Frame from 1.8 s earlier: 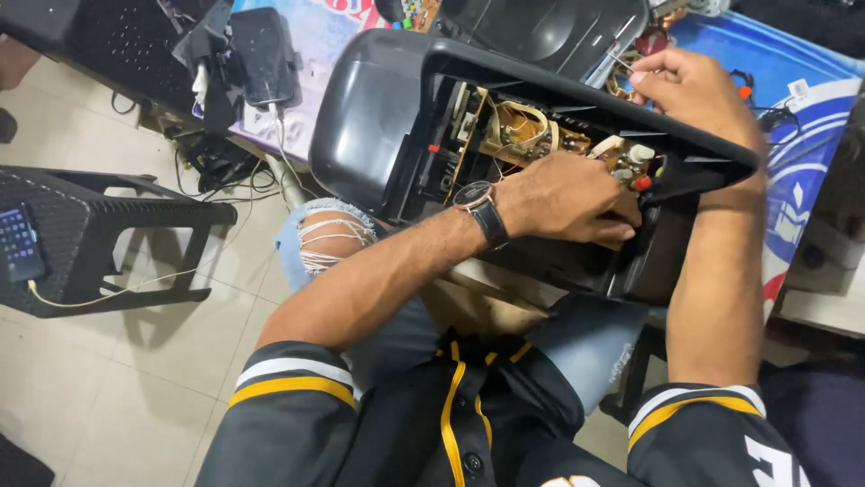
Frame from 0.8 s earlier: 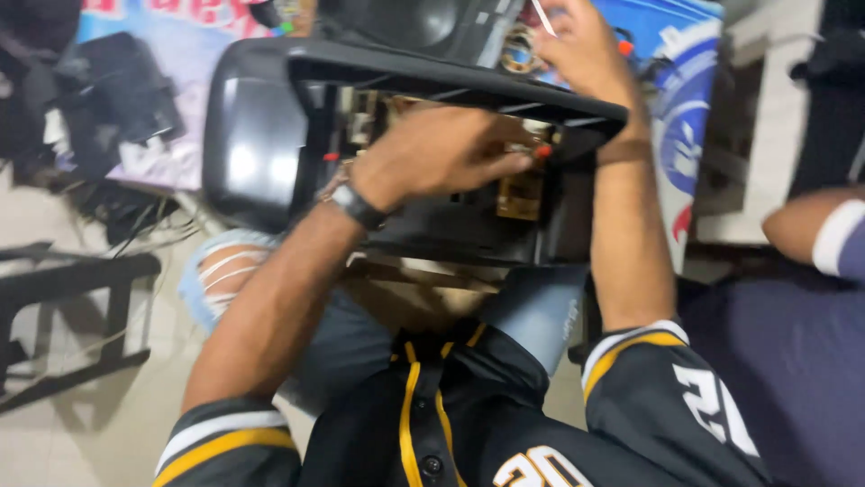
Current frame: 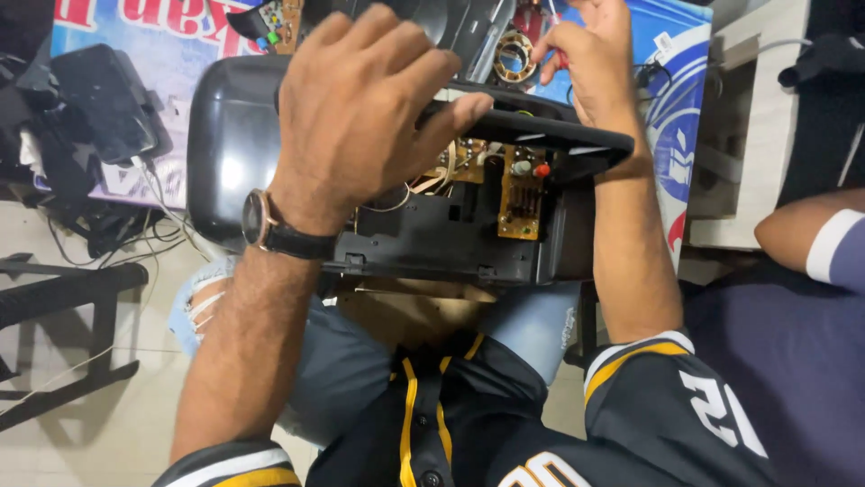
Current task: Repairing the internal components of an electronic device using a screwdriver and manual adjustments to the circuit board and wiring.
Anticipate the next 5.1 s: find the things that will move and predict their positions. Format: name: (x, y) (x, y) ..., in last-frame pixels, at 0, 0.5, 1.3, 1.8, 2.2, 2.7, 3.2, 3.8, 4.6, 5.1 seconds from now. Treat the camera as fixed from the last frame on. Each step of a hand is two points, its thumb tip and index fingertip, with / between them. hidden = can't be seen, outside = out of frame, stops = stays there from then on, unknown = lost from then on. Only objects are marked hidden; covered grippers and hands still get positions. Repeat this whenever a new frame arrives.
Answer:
black radio cassette player casing: (412, 176) (402, 178) (391, 177) (401, 182) (395, 180) stops
small red-handled screwdriver: (554, 14) (575, 21) (533, 34) (503, 72) (497, 94) (494, 99) (500, 90) (493, 99) (499, 105) (499, 107)
left hand: (497, 96)/(430, 88) (484, 82)/(406, 106) (453, 262)/(438, 239) (421, 100)/(413, 59) unknown
right hand: (548, 48)/outside (541, 15)/outside (541, 12)/outside (482, 73)/(490, 62) (482, 89)/(488, 81) (481, 95)/(487, 89) (484, 86)/(495, 78) (480, 96)/(486, 89) (481, 97)/(494, 108) (487, 98)/(491, 107)

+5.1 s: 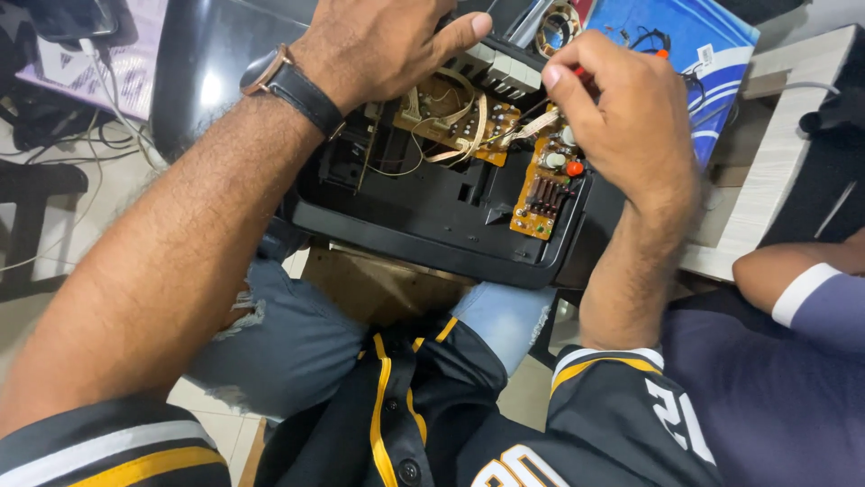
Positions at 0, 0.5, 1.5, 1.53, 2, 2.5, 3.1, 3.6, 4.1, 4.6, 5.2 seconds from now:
black radio cassette player casing: (416, 141) (423, 143) (435, 147) (435, 147) (438, 140) (414, 138) stops
small red-handled screwdriver: (562, 85) (562, 84) (567, 85) (565, 84) (586, 72) (586, 89) (575, 74) (578, 88) (578, 87) (575, 92) (570, 91)
right hand: (553, 71)/(552, 83) (560, 58)/(558, 66) (566, 50)/(552, 47) (565, 55)/(550, 49) (558, 59)/(554, 48) (554, 73)/(554, 51) (548, 60)/(554, 70) (565, 59)/(564, 79) (562, 62)/(558, 76) (562, 67)/(550, 61) (553, 74)/(547, 56)

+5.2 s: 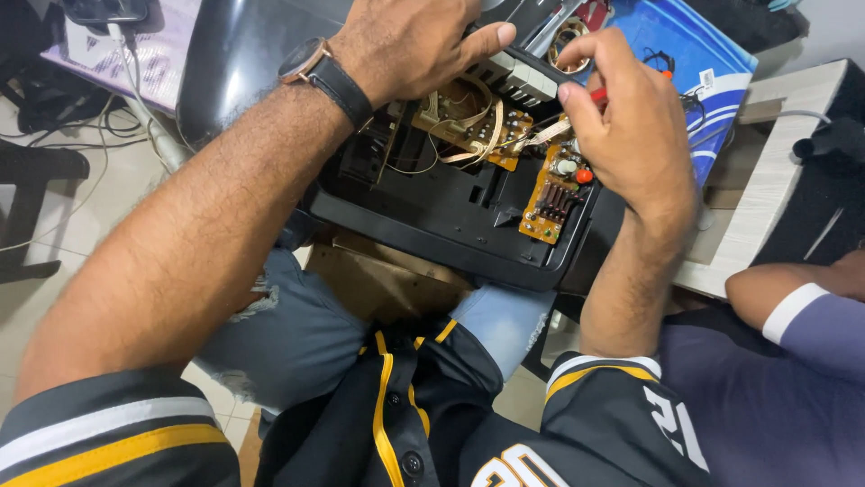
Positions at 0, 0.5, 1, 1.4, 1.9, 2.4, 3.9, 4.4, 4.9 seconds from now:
small red-handled screwdriver: (589, 100) (597, 102) (594, 97) (605, 93) (592, 97) (596, 101) (601, 95) (611, 93) (613, 97)
left hand: (512, 32)/(453, 29) (511, 32)/(453, 31) (510, 32)/(457, 24) (512, 33)/(443, 39) (514, 31)/(452, 36) (512, 32)/(437, 43) (508, 35)/(449, 36) (509, 35)/(443, 38) (509, 35)/(441, 39)
right hand: (574, 83)/(570, 66) (577, 85)/(574, 66) (569, 88)/(567, 67) (588, 71)/(583, 72) (577, 78)/(568, 67) (572, 89)/(567, 92) (570, 88)/(567, 76) (580, 84)/(576, 75) (586, 98)/(585, 78)

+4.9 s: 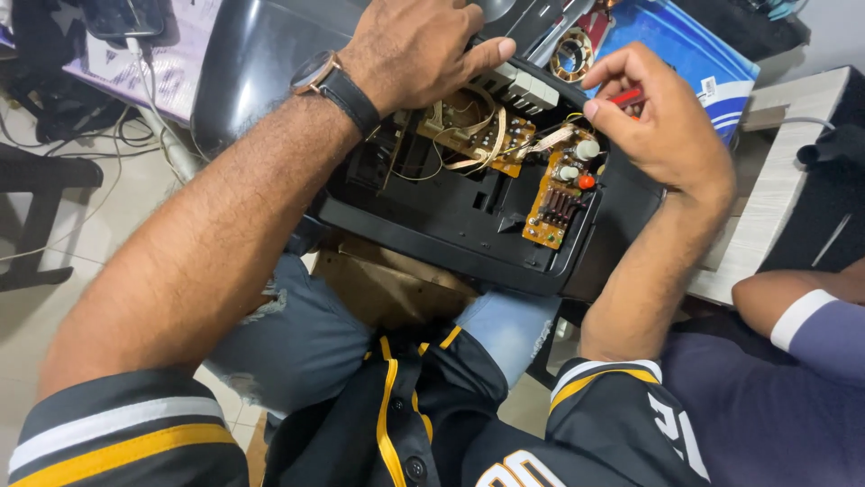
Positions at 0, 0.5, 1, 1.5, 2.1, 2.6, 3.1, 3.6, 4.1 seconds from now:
small red-handled screwdriver: (615, 103) (601, 90) (604, 90) (606, 88) (604, 87) (600, 94) (594, 100) (598, 95) (595, 105)
left hand: (512, 44)/(446, 48) (513, 46)/(445, 52) (470, 114)/(484, 19) (460, 110)/(480, 23) (462, 106)/(469, 35) (456, 93)/(477, 22) (453, 89)/(485, 20) (454, 100)/(483, 26) (456, 99)/(479, 27)
right hand: (589, 104)/(587, 85) (564, 79)/(568, 86) (575, 91)/(573, 83) (576, 88)/(572, 78) (573, 85)/(570, 78) (574, 90)/(567, 67) (561, 88)/(558, 68) (565, 88)/(567, 73) (572, 107)/(565, 85)

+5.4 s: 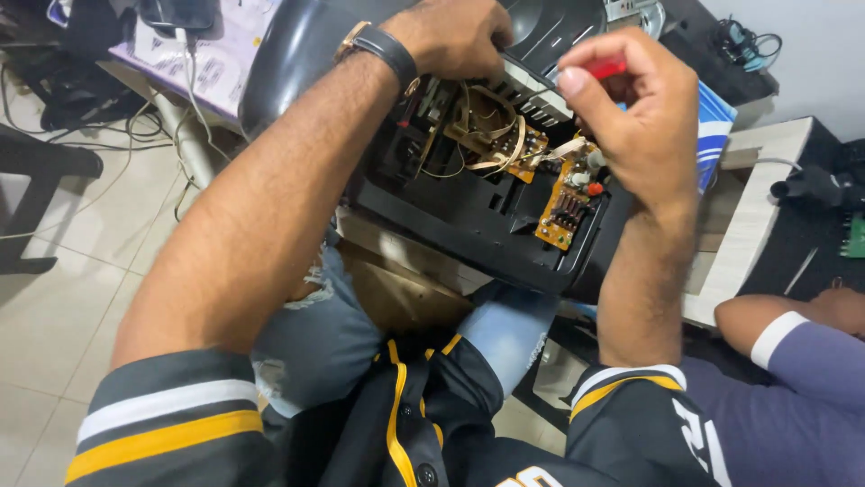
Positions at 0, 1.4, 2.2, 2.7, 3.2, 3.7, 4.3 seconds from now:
black radio cassette player casing: (462, 149) (461, 143) (470, 142) (468, 141) (463, 143) (477, 140) (493, 140)
small red-handled screwdriver: (592, 74) (555, 53) (535, 58) (531, 57) (530, 54) (532, 57) (540, 54)
left hand: (490, 69)/(484, 67) (501, 39)/(500, 51) (507, 43)/(507, 54) (504, 43)/(493, 59) (505, 43)/(506, 54) (502, 50)/(510, 53) (505, 44)/(516, 51)
right hand: (564, 72)/(564, 69) (532, 46)/(533, 54) (515, 48)/(516, 65) (508, 49)/(511, 66) (508, 45)/(512, 61) (516, 54)/(517, 64) (521, 52)/(523, 62)

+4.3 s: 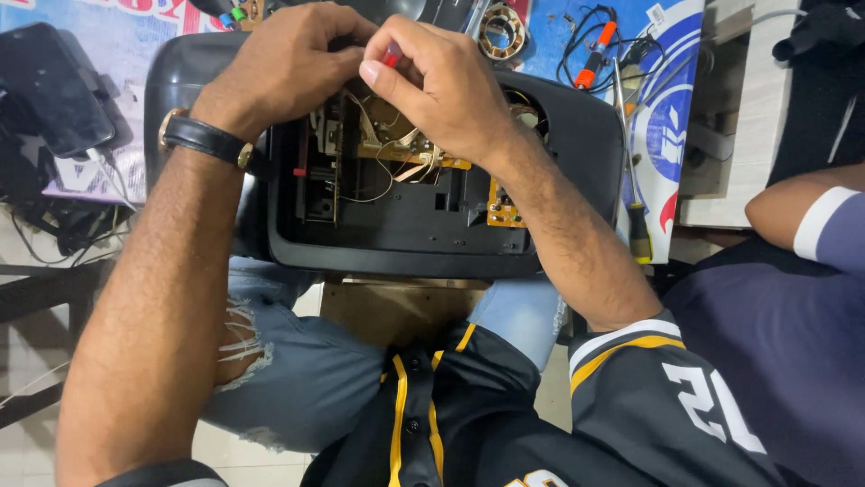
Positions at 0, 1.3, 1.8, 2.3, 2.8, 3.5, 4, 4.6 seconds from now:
small red-handled screwdriver: (388, 60) (374, 60) (370, 63) (367, 66) (367, 61) (376, 67) (377, 64) (375, 52)
left hand: (364, 54)/(385, 51) (389, 37)/(393, 20) (391, 35)/(380, 40) (392, 33)/(374, 49) (396, 21)/(362, 54) (392, 37)/(409, 54) (387, 42)/(396, 49) (388, 71)/(373, 50)
right hand: (365, 67)/(376, 74) (401, 53)/(381, 56) (407, 38)/(390, 39) (405, 38)/(388, 40) (404, 34)/(391, 35) (408, 26)/(399, 20) (398, 35)/(393, 16) (383, 51)/(368, 35)

